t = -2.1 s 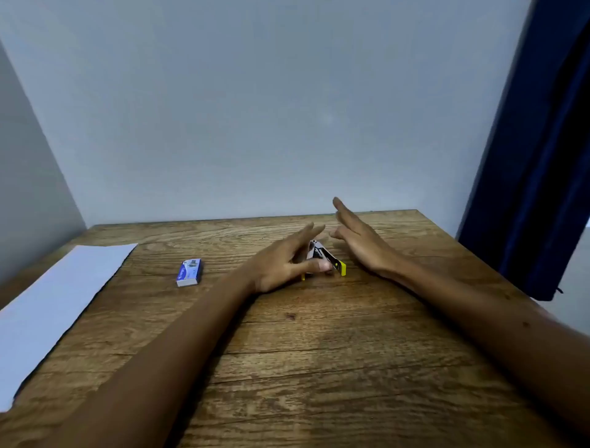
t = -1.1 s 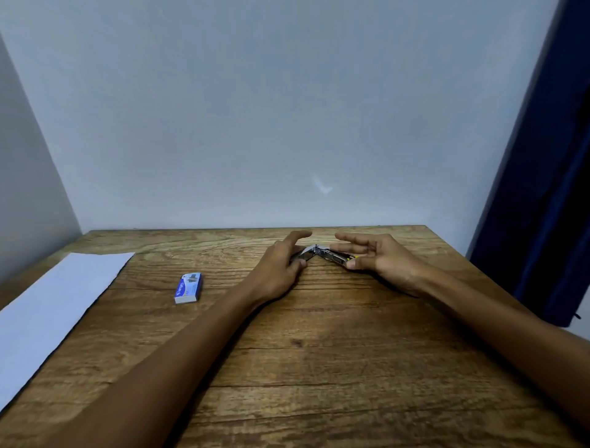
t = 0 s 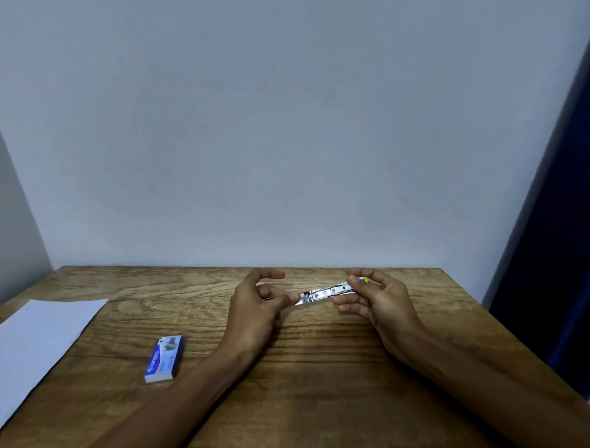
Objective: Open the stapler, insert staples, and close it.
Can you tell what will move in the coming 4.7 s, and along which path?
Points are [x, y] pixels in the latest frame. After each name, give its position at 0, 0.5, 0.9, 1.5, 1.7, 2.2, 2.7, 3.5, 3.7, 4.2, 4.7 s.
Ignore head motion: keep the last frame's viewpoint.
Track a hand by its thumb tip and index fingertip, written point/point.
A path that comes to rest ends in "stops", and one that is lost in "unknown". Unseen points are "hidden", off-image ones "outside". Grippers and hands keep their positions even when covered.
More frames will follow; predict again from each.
metal stapler with yellow tips: [313, 296] [310, 289] [312, 292] [309, 278] [307, 274] [303, 272] [302, 273] [312, 277] [318, 279] [331, 277] [308, 272]
left hand: [296, 295]/[284, 277] [289, 288]/[280, 273] [313, 279]/[305, 291] [321, 270]/[315, 277] [328, 269]/[315, 273] [341, 273]/[305, 272] [337, 271]/[301, 273] [321, 279]/[313, 270] [326, 281]/[321, 271] [328, 280]/[326, 278] [306, 273]/[310, 280]
right hand: [347, 278]/[346, 276] [358, 270]/[346, 268] [359, 274]/[341, 271] [361, 270]/[346, 260] [359, 270]/[346, 257] [351, 272]/[341, 262] [349, 275]/[337, 265] [346, 277]/[336, 271] [351, 277]/[344, 273] [362, 272]/[354, 269] [351, 272]/[345, 271]

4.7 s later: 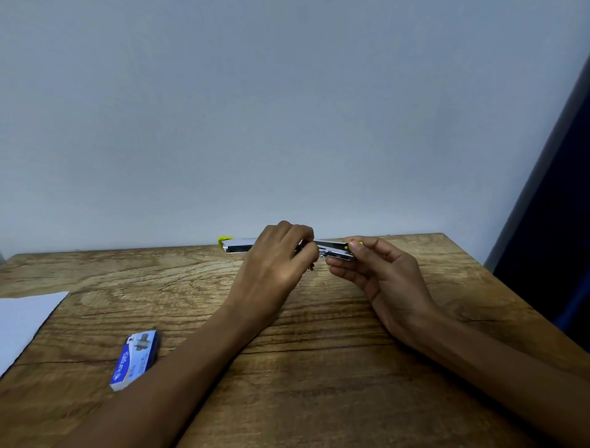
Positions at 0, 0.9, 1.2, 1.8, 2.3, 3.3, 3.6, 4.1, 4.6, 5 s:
metal stapler with yellow tips: [301, 247] [334, 245] [325, 250] [321, 246] [327, 244] [321, 241] [319, 239] [325, 245] stops
left hand: [298, 248]/[303, 256] [324, 261]/[322, 253] [318, 256]/[322, 246] [318, 249]/[322, 239] [315, 241]/[321, 238] [314, 241]/[315, 236] [314, 242]/[317, 243] [320, 248]/[318, 235] [316, 244]/[315, 232] [313, 239]/[315, 231]
right hand: [351, 245]/[343, 243] [351, 240]/[346, 240] [356, 243]/[356, 234] [363, 233]/[352, 226] [352, 241]/[356, 237] [361, 240]/[357, 229] [360, 239]/[361, 222] [359, 239]/[358, 226] [358, 244]/[357, 224] [353, 250]/[357, 226]

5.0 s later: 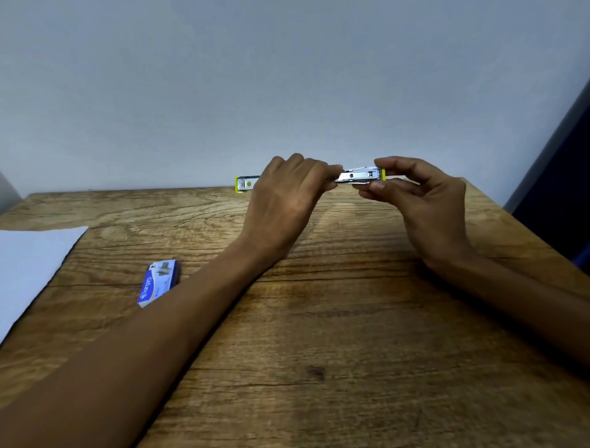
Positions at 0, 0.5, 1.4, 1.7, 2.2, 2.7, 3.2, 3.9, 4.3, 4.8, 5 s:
metal stapler with yellow tips: [341, 176] [328, 183] [315, 179] [313, 180] [346, 175] [349, 179] [342, 171] stops
left hand: [330, 173]/[332, 165] [350, 186]/[326, 174] [339, 176]/[312, 183] [330, 177]/[308, 184] [330, 197]/[338, 185] [342, 190]/[346, 185] [339, 183]/[333, 174] [338, 185]/[335, 175] [338, 185]/[336, 178] stops
right hand: [371, 185]/[376, 159] [369, 182]/[366, 174] [358, 180]/[351, 169] [355, 181]/[349, 172] [376, 171]/[366, 162] [396, 150]/[392, 144] [383, 166]/[381, 156] [375, 172]/[373, 149] [378, 178]/[371, 158] [359, 190]/[361, 155] [357, 191]/[358, 161]

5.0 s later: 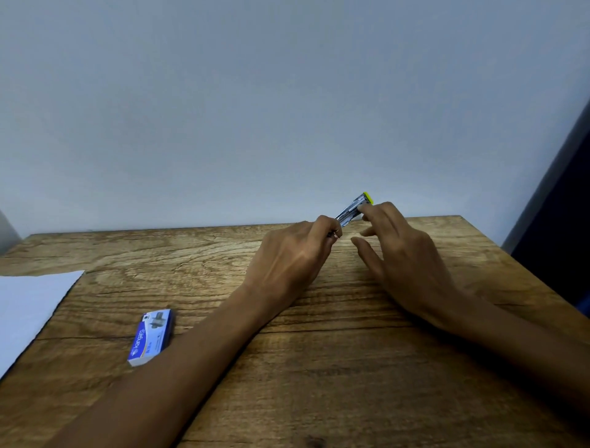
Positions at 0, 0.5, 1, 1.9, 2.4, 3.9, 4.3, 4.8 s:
metal stapler with yellow tips: [343, 218] [340, 216] [340, 225] [345, 228] [323, 210] [426, 234] [310, 236] [228, 269]
left hand: [334, 231]/[333, 226] [332, 232]/[330, 225] [310, 213]/[310, 227] [321, 216]/[325, 228] [327, 225]/[339, 220] [385, 228]/[396, 226] [294, 234]/[302, 228] [230, 272]/[242, 256]
right hand: [355, 236]/[355, 206] [363, 231]/[361, 198] [364, 229]/[358, 218] [348, 246]/[339, 223] [349, 249]/[345, 222] [466, 246]/[448, 241] [345, 243]/[337, 220] [293, 261]/[278, 246]

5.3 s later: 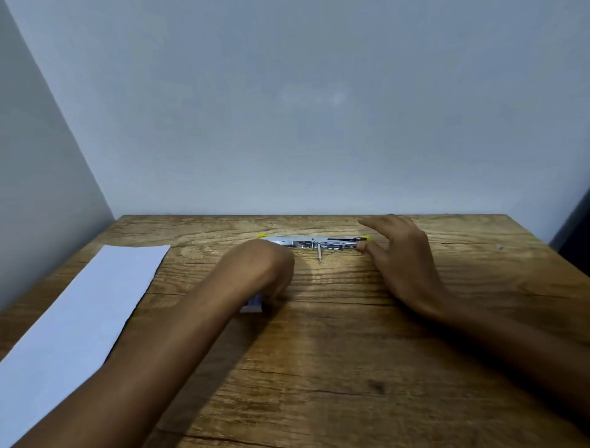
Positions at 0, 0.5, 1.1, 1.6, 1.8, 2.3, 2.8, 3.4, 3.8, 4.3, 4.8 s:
small blue staple box: [252, 303] [365, 235] [364, 232] [368, 233] [368, 232] [367, 242] [367, 242] [368, 239] [368, 239] [370, 239] [375, 242]
short strip of staples: hidden hidden hidden hidden hidden hidden hidden [382, 227] [397, 223] hidden hidden
left hand: [269, 284]/[268, 277] [379, 234]/[358, 224] [366, 227]/[347, 224] [359, 223]/[351, 228] [376, 241]/[366, 211] [372, 250]/[378, 228] [373, 247]/[377, 225] [375, 244]/[379, 224] [374, 243]/[377, 224] [376, 244]/[382, 223] [382, 246]/[388, 224]
right hand: [360, 244]/[358, 220] [368, 256]/[365, 227] [374, 247]/[370, 231] [382, 239]/[382, 234] [384, 236]/[382, 231] [390, 241]/[382, 232] [379, 242]/[380, 241] [386, 226]/[387, 232] [402, 227]/[398, 217] [383, 236]/[383, 239] [381, 240]/[383, 243]

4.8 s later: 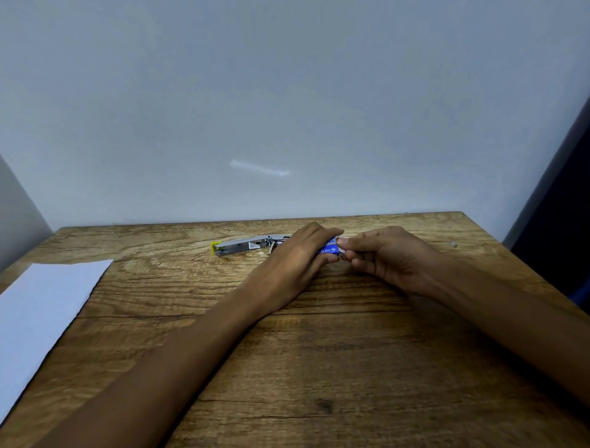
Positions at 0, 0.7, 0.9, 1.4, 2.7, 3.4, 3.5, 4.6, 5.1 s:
metal stapler with yellow tips: [260, 243] [260, 243] [260, 243] [260, 243] [286, 240] [292, 241] [292, 241] [318, 227] [311, 191]
small blue staple box: [330, 247] [328, 249] [328, 254] [326, 262] [255, 279] stops
short strip of staples: hidden hidden hidden hidden [360, 237] hidden hidden [360, 216] [363, 182]
left hand: [337, 251]/[344, 227] [333, 252]/[343, 229] [322, 265]/[342, 226] [327, 278]/[338, 247] [279, 251]/[286, 235] [286, 245]/[292, 228] [284, 245]/[292, 230] [304, 222]/[310, 221] [306, 191]/[315, 184]
right hand: [336, 244]/[339, 247] [338, 247]/[336, 249] [342, 249]/[340, 248] [341, 252]/[338, 251] [355, 243]/[349, 235] [373, 233]/[356, 234] [366, 235]/[354, 235] [365, 222]/[363, 215] [367, 191]/[368, 179]

